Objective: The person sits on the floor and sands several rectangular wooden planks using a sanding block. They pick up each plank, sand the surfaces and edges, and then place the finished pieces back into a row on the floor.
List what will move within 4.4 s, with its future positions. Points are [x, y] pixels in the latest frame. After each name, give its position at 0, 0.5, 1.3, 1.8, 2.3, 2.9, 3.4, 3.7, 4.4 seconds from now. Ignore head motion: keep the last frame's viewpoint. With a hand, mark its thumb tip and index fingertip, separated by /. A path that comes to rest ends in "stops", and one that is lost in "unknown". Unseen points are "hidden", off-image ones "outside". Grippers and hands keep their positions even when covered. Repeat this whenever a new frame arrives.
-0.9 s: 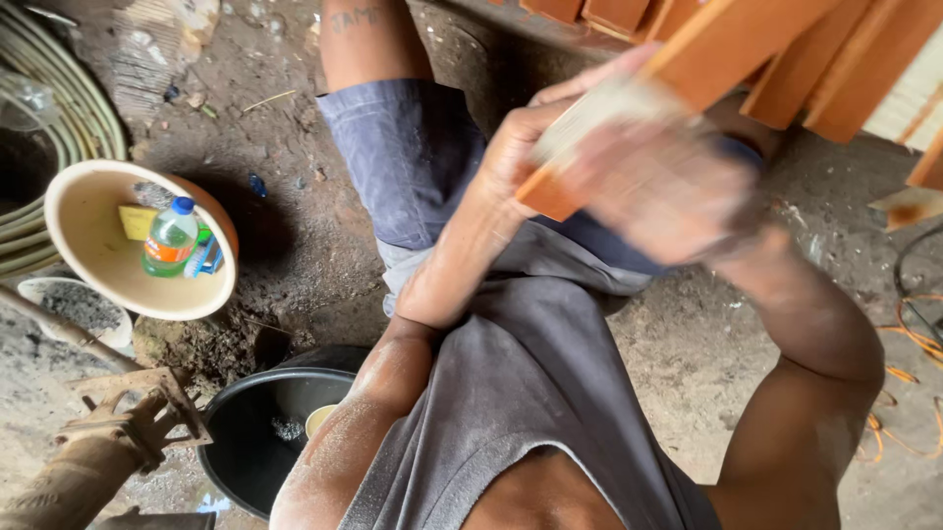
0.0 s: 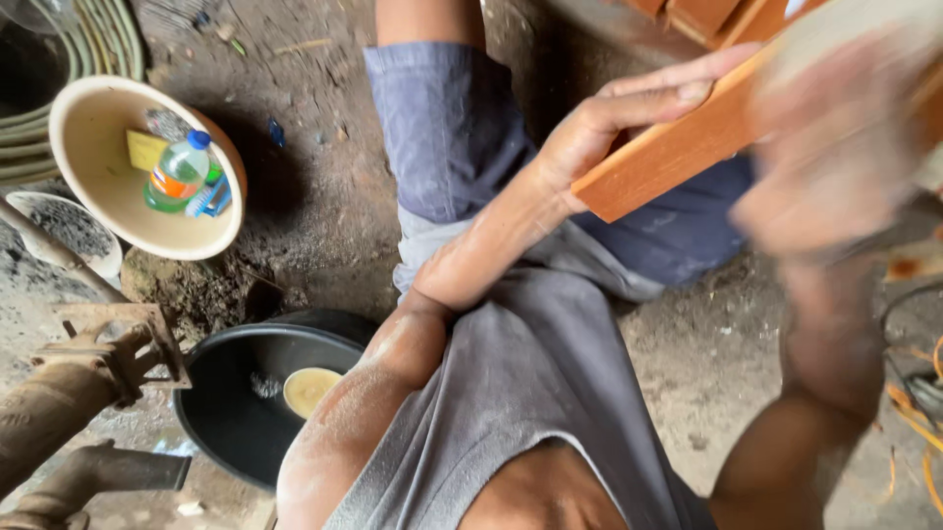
orange-brown wooden plank: [729, 118] [761, 86] [779, 78] [678, 108] [639, 118] [673, 47] [680, 106] [655, 123] [644, 184]
folded piece of sandpaper: [840, 52] [619, 170] [628, 159] [679, 92] [742, 10] [731, 161] [866, 21] [726, 95] [702, 229]
left hand: [674, 109]/[726, 72] [677, 103]/[739, 68] [665, 100]/[714, 80] [628, 97]/[674, 63] [632, 79]/[672, 45] [638, 32]/[692, 30] [676, 90]/[699, 97] [665, 71]/[683, 92] [661, 135]/[667, 165]
right hand: [707, 157]/[715, 118] [631, 203]/[630, 172] [708, 157]/[714, 112] [693, 136]/[693, 90] [698, 137]/[690, 99] [699, 218]/[717, 198] [764, 95]/[811, 58] [668, 161]/[692, 142] [707, 253]/[706, 229]

